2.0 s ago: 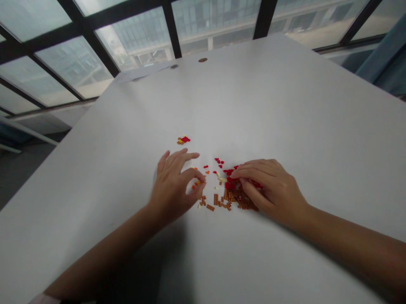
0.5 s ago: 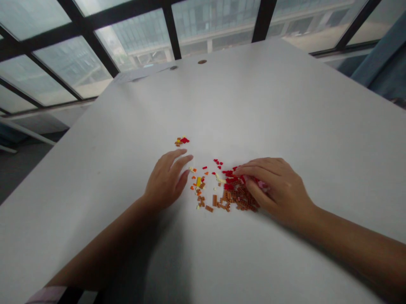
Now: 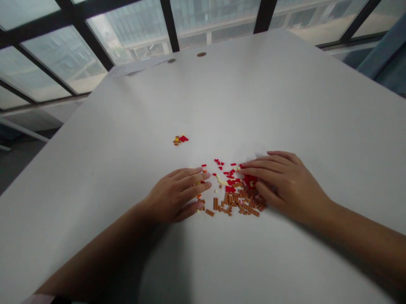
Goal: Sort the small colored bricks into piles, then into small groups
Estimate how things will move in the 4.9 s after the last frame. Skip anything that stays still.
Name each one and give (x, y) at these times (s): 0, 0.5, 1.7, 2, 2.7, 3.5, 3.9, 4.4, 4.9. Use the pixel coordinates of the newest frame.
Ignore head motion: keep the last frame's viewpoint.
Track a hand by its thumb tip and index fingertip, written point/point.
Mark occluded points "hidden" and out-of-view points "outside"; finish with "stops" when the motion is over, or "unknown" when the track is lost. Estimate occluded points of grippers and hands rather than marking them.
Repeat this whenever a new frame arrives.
right hand: (253, 178)/(239, 175) (236, 203)/(225, 201) (246, 186)/(237, 189) (245, 190)/(234, 193) (248, 181)/(233, 181) (251, 178)/(237, 177) (254, 174)/(239, 171) (258, 172)/(239, 169) (256, 170)/(238, 166)

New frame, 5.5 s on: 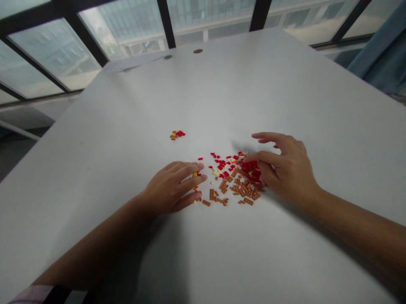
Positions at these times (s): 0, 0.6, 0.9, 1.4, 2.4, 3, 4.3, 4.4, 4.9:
right hand: (259, 159)/(244, 163) (245, 164)/(246, 165) (246, 167)/(248, 168) (252, 158)/(248, 159) (257, 152)/(246, 155) (245, 163)/(244, 167) (249, 158)/(246, 161) (248, 159)/(247, 163) (247, 162)/(243, 165)

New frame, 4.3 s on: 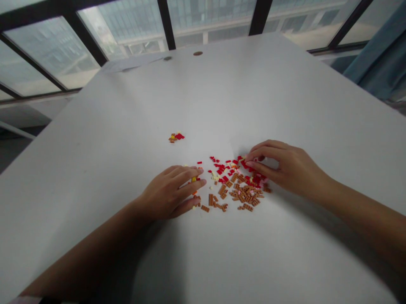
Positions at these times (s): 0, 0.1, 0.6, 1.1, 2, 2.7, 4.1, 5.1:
left hand: (199, 197)/(205, 183) (199, 198)/(205, 184) (198, 198)/(205, 184) (199, 198)/(206, 185) (209, 215)/(214, 204) stops
right hand: (249, 162)/(247, 165) (249, 163)/(247, 167) (247, 166)/(243, 168) (249, 175)/(242, 177) (259, 189)/(250, 187) (258, 186)/(250, 185) (259, 184)/(246, 181) (256, 181)/(244, 175)

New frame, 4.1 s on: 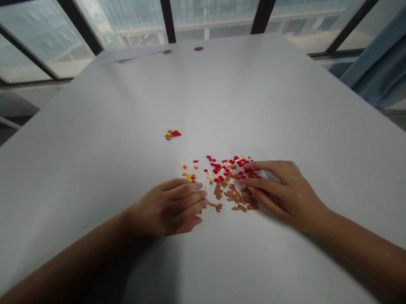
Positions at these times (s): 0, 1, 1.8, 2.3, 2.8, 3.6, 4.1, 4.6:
left hand: (200, 215)/(206, 207) (199, 215)/(206, 207) (199, 213)/(205, 207) (199, 214)/(206, 206) (199, 214)/(207, 206) (200, 215)/(206, 207) (200, 214)/(206, 206) (194, 193)/(201, 188)
right hand: (252, 185)/(240, 182) (250, 182)/(238, 176) (251, 181)/(242, 177) (265, 168)/(254, 167) (267, 168)/(250, 165) (255, 176)/(242, 161) (249, 172)/(238, 158) (232, 164)/(230, 161)

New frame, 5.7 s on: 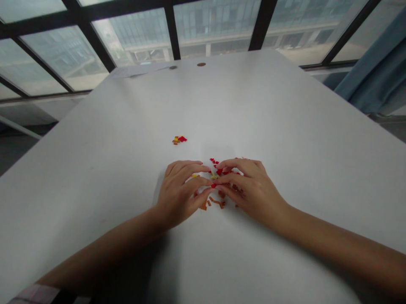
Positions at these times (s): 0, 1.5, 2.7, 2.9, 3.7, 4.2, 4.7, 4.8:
small red brick: (213, 186) (177, 144) stops
pile of red and brown bricks: (228, 184) (228, 184) (238, 184) stops
left hand: (213, 185)/(211, 186) (181, 166)/(185, 161) (189, 178)/(196, 174) stops
right hand: (218, 183)/(215, 185) (249, 161)/(241, 160) (261, 174)/(242, 178) (260, 174)/(244, 178) (259, 178)/(251, 191) (259, 180)/(249, 188) (253, 192)/(246, 190) (251, 194)/(247, 192)

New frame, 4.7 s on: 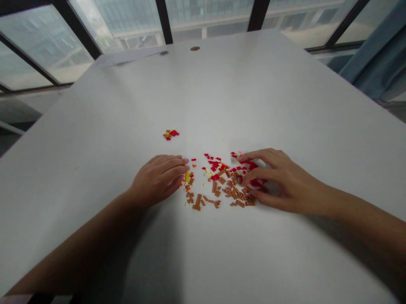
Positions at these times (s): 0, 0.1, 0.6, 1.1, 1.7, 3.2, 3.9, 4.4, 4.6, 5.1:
small brown brick: hidden hidden (241, 187) (220, 213) (166, 150) hidden (170, 148) stops
small brown brick: hidden hidden hidden hidden hidden hidden hidden (234, 176) (235, 181) (222, 204)
left hand: (182, 174)/(190, 170) (182, 175)/(190, 171) (184, 174)/(187, 173) (216, 212)/(216, 209) (164, 151)/(162, 151) (181, 169)/(185, 162) (181, 170)/(186, 165) (183, 169)/(185, 164) (187, 170)/(190, 166) (219, 201)/(218, 202)
right hand: (250, 188)/(242, 186) (248, 190)/(244, 188) (244, 183)/(240, 184) (229, 206)/(223, 208) (248, 185)/(241, 182) (244, 192)/(232, 190) (235, 181)/(230, 179) (238, 176)/(233, 177) (233, 184)/(234, 182) (221, 209)/(224, 208)

